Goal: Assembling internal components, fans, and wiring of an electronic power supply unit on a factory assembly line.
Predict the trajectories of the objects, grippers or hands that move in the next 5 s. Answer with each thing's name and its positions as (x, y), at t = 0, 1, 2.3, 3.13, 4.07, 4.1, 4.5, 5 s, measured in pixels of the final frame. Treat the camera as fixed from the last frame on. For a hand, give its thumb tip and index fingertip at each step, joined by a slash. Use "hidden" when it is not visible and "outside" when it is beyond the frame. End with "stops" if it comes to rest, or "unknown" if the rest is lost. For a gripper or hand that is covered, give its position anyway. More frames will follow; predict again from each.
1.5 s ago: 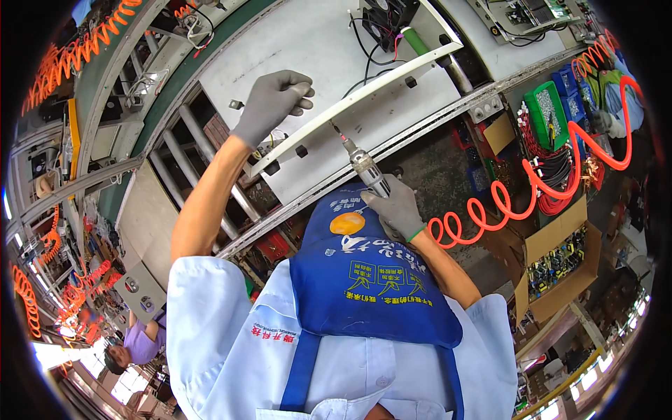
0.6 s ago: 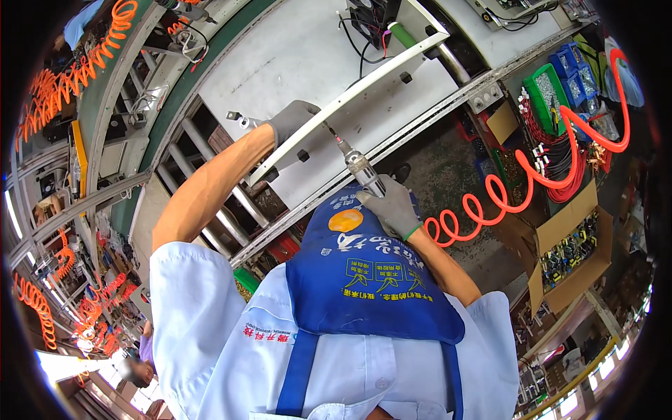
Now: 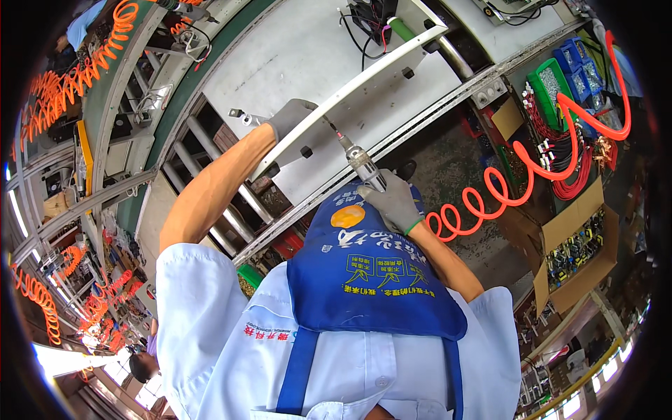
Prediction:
silver pneumatic screwdriver: (362, 164) (404, 139) (426, 198) (414, 184) (355, 171) stops
left hand: (323, 117)/(324, 119) (350, 156)/(354, 152) (391, 155)/(398, 157) (362, 126)/(359, 121) (313, 182)/(316, 172) (305, 172)/(309, 162) (286, 95)/(289, 97) (313, 125)/(317, 129)
right hand: (363, 191)/(373, 186) (398, 154)/(407, 162) (430, 224)/(436, 214) (413, 207)/(421, 206) (357, 194)/(368, 189) stops

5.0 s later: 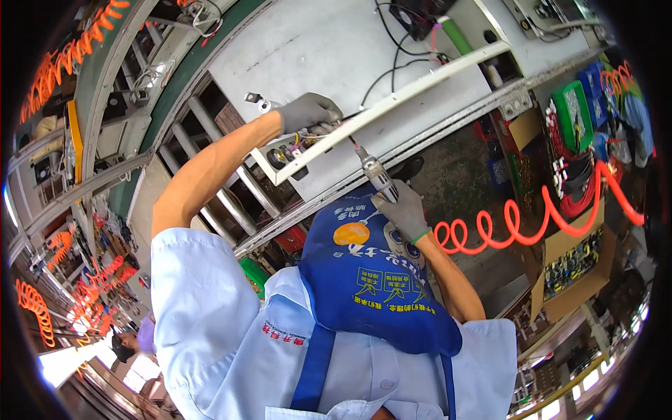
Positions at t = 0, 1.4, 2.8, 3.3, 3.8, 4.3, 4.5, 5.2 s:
silver pneumatic screwdriver: (376, 174) (397, 199) (411, 202) (396, 203) (394, 202) (385, 190) (386, 188) (429, 148)
left hand: (337, 118)/(340, 121) (355, 138)/(353, 136) (357, 135)/(353, 138) (355, 133)/(353, 138) (358, 129)/(358, 134) (353, 130)/(353, 134) (340, 114)/(341, 117) (375, 152)/(377, 148)
right hand: (376, 200)/(387, 193) (385, 208)/(395, 202) (399, 210)/(405, 201) (383, 211)/(392, 206) (382, 210)/(392, 208) (375, 207)/(385, 203) (380, 207)/(390, 202) (423, 170)/(432, 172)

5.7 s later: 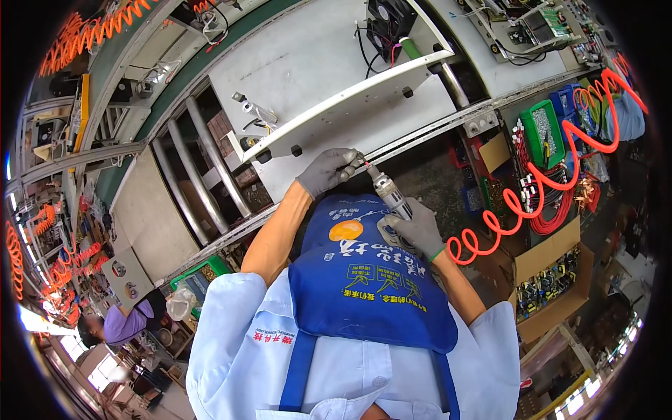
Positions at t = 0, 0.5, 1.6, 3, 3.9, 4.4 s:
silver pneumatic screwdriver: (387, 191) (386, 201) (341, 172) hidden hidden hidden
left hand: (352, 149)/(359, 159) (357, 159)/(361, 163) (300, 206)/(301, 207) (326, 141)/(323, 143) stops
right hand: (389, 219)/(398, 211) (388, 227)/(397, 221) (341, 192)/(353, 189) (344, 208)/(347, 204) stops

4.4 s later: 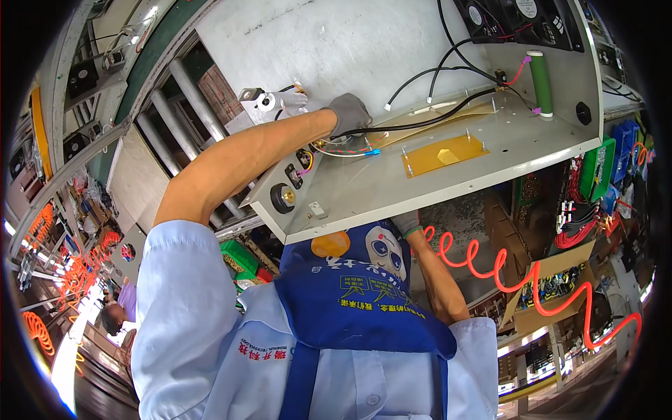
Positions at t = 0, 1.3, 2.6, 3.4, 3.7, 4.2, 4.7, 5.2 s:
silver pneumatic screwdriver: hidden hidden (480, 153) (479, 152) (476, 152) (479, 159) (486, 169) (488, 173)
left hand: (367, 124)/(361, 123) (368, 123)/(361, 123) (419, 78)/(417, 83) (443, 83)/(437, 88) (452, 81)/(448, 84) (475, 98)/(449, 101) (478, 106)/(462, 107) (469, 115)/(472, 110)
right hand: (381, 195)/(383, 188) (381, 194)/(387, 186) (477, 183)/(481, 173) (477, 181)/(476, 175) (478, 180)/(475, 178) (476, 192)/(477, 185) (482, 189)/(480, 191) (483, 189)/(479, 186)

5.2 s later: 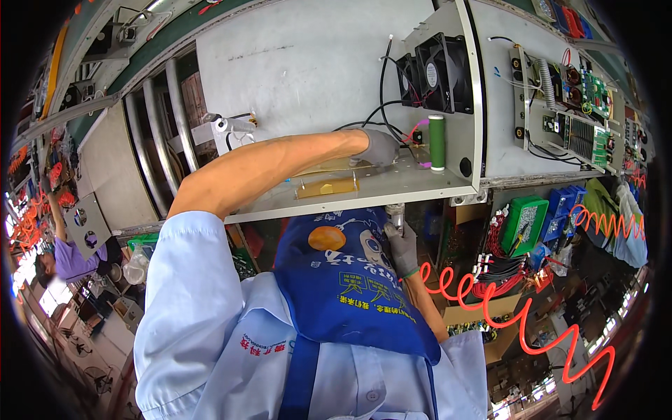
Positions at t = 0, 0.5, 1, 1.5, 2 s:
left hand: (382, 162)/(391, 160) (368, 160)/(383, 156) (357, 157)/(380, 153) (350, 156)/(378, 153) (382, 156)/(381, 157)
right hand: (387, 227)/(386, 225) (403, 226)/(394, 227) (396, 224)/(392, 225) (386, 225)/(390, 221) (392, 235)/(399, 232)

